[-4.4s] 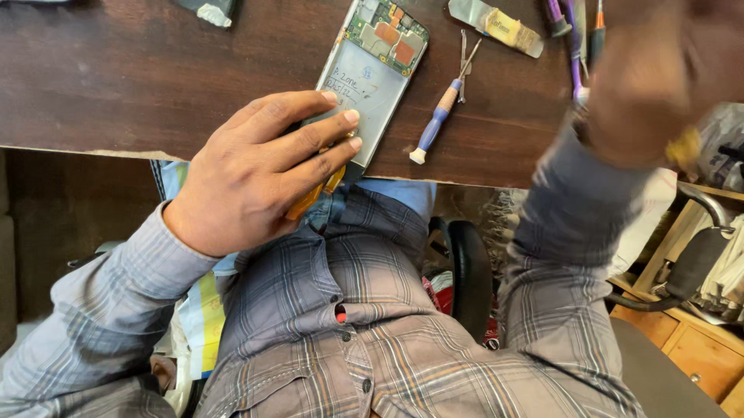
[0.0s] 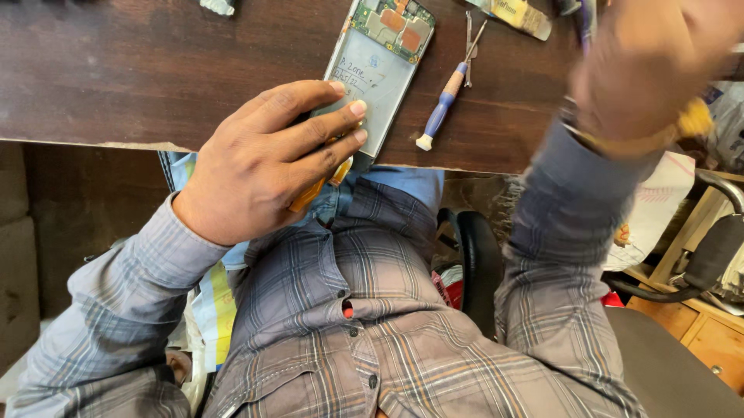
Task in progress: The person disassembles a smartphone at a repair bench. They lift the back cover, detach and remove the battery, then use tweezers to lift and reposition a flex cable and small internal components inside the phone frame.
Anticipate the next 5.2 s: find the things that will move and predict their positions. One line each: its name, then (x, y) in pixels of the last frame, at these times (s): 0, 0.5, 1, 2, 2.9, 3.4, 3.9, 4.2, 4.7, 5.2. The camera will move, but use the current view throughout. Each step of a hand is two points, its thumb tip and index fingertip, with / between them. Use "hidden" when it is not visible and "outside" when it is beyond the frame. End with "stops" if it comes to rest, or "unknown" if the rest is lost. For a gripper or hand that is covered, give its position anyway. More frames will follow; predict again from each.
opened smartphone with exposed circuit board: (372, 75) (372, 75) (385, 77) (435, 41) outside outside outside outside outside outside
left hand: (327, 167)/(360, 130) (323, 171)/(363, 132) (380, 243)/(387, 142) (403, 49)/(419, 12) outside outside outside outside outside outside
right hand: outside (538, 76)/(554, 53) (416, 76)/(445, 19) (494, 9)/outside outside outside outside outside outside outside

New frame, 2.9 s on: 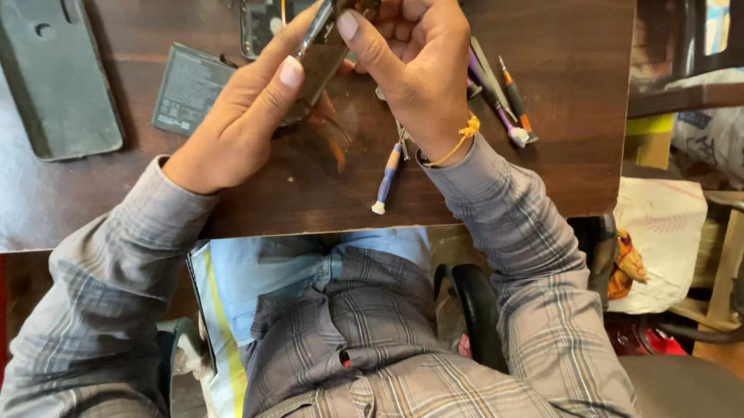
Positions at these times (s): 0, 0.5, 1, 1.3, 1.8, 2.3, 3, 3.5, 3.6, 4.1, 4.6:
opened smartphone with exposed circuit board: (316, 60) (328, 59) (321, 66) (281, 77) (239, 68) (212, 75) (213, 82) (218, 85) (240, 86) (307, 97) (309, 101)
left hand: (293, 74)/(322, 10) (317, 106)/(339, 14) (307, 98)/(328, 19) (253, 63)/(308, 31) (179, 42)/(273, 37) (160, 57)/(235, 55) (122, 50)/(224, 66) (130, 43)/(249, 60) (155, 51)/(270, 56) (248, 78)/(329, 41) (266, 78)/(333, 41)
right hand: (351, 20)/(359, 12) (354, 42)/(363, 21) (364, 37)/(349, 30) (385, 55)/(347, 28) (354, 59)/(342, 13) (340, 60)/(326, 38) unknown

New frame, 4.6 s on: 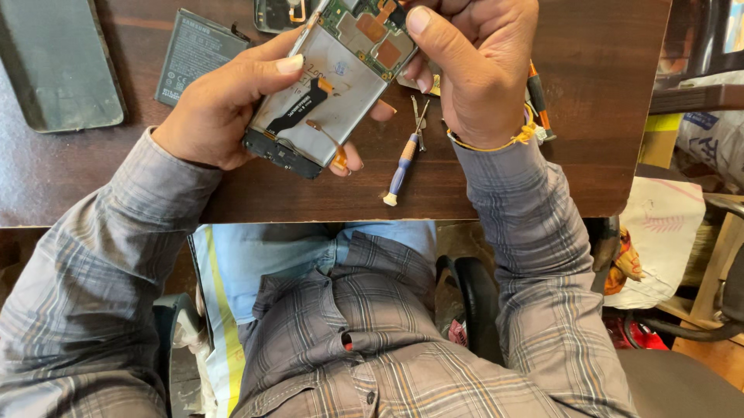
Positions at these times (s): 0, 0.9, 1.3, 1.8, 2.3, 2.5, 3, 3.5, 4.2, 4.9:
opened smartphone with exposed circuit board: (332, 86) (320, 80) (315, 84) (317, 86) (325, 81) (334, 85) (336, 87) (340, 92) stops
left hand: (295, 63)/(365, 21) (292, 123)/(334, 12) (293, 117)/(340, 21) (295, 102)/(344, 23) (295, 91)/(339, 17) (308, 96)/(348, 26) (305, 66)/(352, 36) (303, 87)/(357, 40) (279, 84)/(356, 48) (276, 83)/(348, 52)
right hand: (422, 19)/(412, 8) (386, 47)/(365, 6) (382, 82)/(366, 20) (384, 80)/(375, 35) (346, 68)/(373, 18) (349, 63)/(379, 37) (350, 60)/(376, 26) (429, 23)/(428, 21) (452, 55)/(433, 11) (451, 69)/(429, 20)

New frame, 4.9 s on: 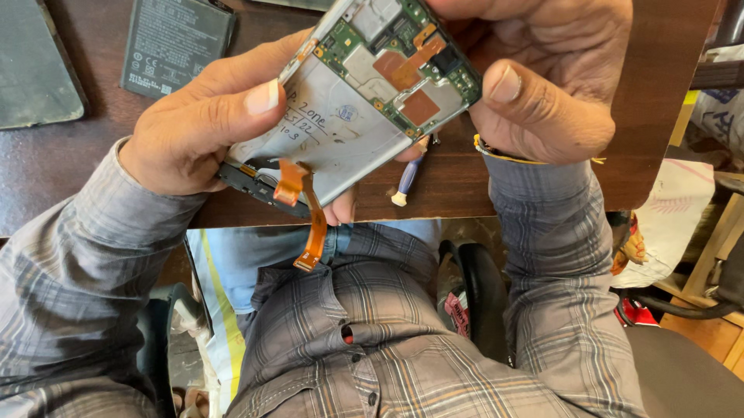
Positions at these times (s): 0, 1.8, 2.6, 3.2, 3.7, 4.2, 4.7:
opened smartphone with exposed circuit board: (349, 107) (325, 121) (339, 87) (333, 63) stops
metal tweezers: (548, 181) (548, 181) (634, 189) (579, 73) (548, 90) (562, 115) (530, 103)
left hand: (268, 102)/(361, 45) (258, 92)/(363, 25) (310, 71)/outside (317, 74)/outside (321, 80)/outside (322, 88)/outside (325, 89)/outside

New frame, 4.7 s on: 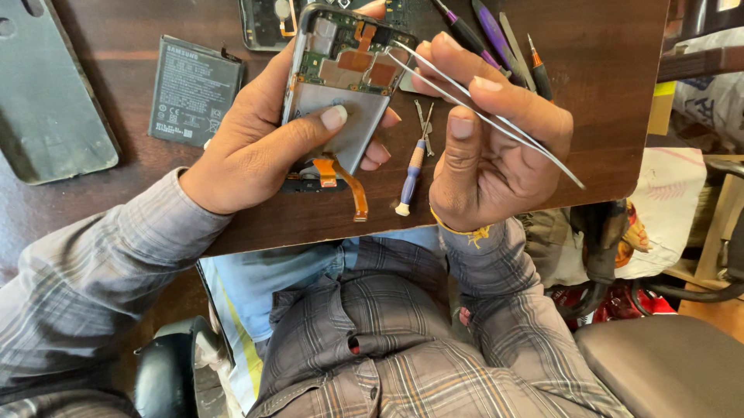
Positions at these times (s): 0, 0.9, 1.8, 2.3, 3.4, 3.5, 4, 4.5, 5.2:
opened smartphone with exposed circuit board: (338, 101) (344, 109) (351, 109) (343, 105) (344, 118) (343, 120) (337, 120) stops
metal tweezers: (488, 113) (510, 93) (522, 83) (534, 97) (475, 91) (472, 91) (459, 86) (464, 83) (462, 96)
left hand: (332, 118)/(349, 28) (307, 111)/(352, 36) (313, 106)/(366, 42) (301, 92)/(359, 45) (296, 100)/(363, 68) (296, 103)/(364, 64) (296, 104)/(358, 60) (299, 107)/(365, 63) (299, 106)/(357, 61)
right hand: (466, 111)/(496, 82) (494, 95)/(497, 72) (516, 83)/(507, 66) (537, 96)/(534, 68) (494, 106)/(489, 75) (495, 104)/(490, 73) (500, 94)/(481, 77) (508, 85)/(482, 78) (504, 103)/(492, 78)

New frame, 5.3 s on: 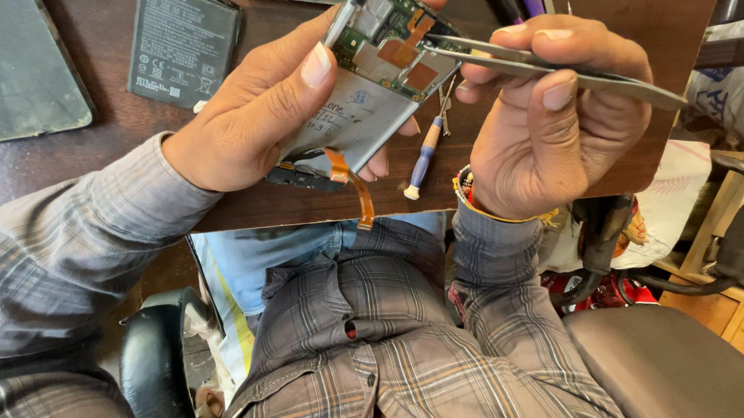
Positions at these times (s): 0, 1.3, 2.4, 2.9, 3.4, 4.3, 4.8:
metal tweezers: (553, 70) (509, 115) (524, 129) (622, 50) outside (566, 59) (520, 86)
left hand: (318, 66)/(387, 14) (316, 77)/(401, 6) (327, 87)/(414, 15) (326, 79)/(414, 6) (325, 54)/outside (314, 53)/(400, 2) (313, 52)/outside
right hand: (561, 82)/(551, 50) (496, 122)/(522, 80) (519, 148)/(534, 96) (572, 62)/(626, 33) outside (486, 35)/outside (459, 46)/(472, 18)

